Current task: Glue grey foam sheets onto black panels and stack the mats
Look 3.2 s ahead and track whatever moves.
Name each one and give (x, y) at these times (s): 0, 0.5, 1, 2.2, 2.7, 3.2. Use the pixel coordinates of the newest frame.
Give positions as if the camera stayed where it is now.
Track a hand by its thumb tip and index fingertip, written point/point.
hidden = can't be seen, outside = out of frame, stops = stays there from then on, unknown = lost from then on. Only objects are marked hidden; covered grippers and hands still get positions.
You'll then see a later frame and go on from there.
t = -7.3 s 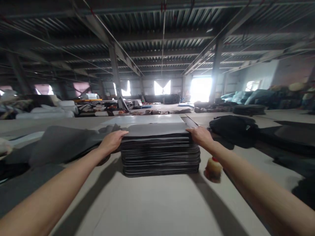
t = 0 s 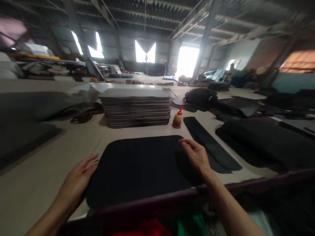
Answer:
black rounded panel: (145, 169) (143, 166) (142, 160) (138, 162) stops
glue bottle with red nozzle: (178, 119) (178, 119) (178, 119) (176, 119) (166, 129) (150, 143)
left hand: (98, 164)/(96, 157) (104, 164)/(100, 152) (104, 159)/(100, 150) (168, 171)/(169, 167) (166, 169)/(167, 171) (168, 170)/(167, 170)
right hand: (182, 143)/(178, 142) (185, 161)/(181, 158) (180, 153)/(176, 150) (178, 126)/(183, 122) unknown

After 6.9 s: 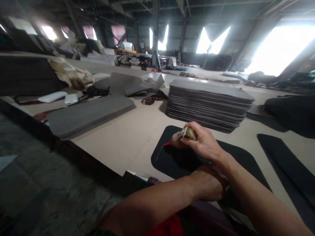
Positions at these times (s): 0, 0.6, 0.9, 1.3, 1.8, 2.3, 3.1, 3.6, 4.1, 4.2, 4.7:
glue bottle with red nozzle: (182, 137) (187, 123) (190, 122) (227, 130) (226, 131) (186, 119) (211, 125) (242, 135) (279, 146) (280, 148) outside
left hand: (227, 186)/(232, 183) (225, 188)/(224, 186) (225, 187)/(225, 185) (229, 185)/(228, 185) (229, 185)/(228, 185) (227, 187)/(226, 183) (229, 186)/(229, 187) (229, 185)/(229, 186) stops
right hand: (182, 139)/(184, 132) (186, 123)/(190, 119) (189, 122)/(193, 119) (227, 130)/(230, 124) (224, 131)/(230, 128) (186, 120)/(190, 115) (211, 124)/(215, 120) unknown

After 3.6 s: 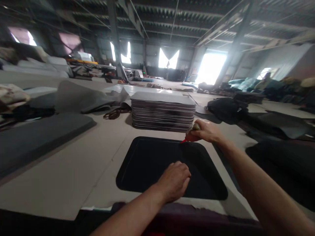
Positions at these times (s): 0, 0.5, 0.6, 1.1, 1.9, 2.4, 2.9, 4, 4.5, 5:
glue bottle with red nozzle: (192, 133) (215, 136) (216, 137) (234, 156) (224, 144) (255, 180) (248, 174) (243, 195) (190, 175) (149, 167)
left hand: (190, 179)/(191, 180) (190, 178)/(191, 179) (191, 179)/(192, 178) (192, 182)/(192, 178) (192, 180)/(192, 178) (192, 180)/(192, 178) (192, 179)/(191, 178) (181, 200)/(180, 198) (167, 211)/(169, 204) (167, 212)/(166, 208)

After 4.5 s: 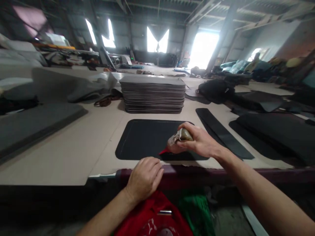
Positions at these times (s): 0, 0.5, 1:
glue bottle with red nozzle: (178, 141) (143, 140) (155, 124)
right hand: (179, 143)/(178, 134) (143, 142)/(144, 132) (156, 120)/(160, 120)

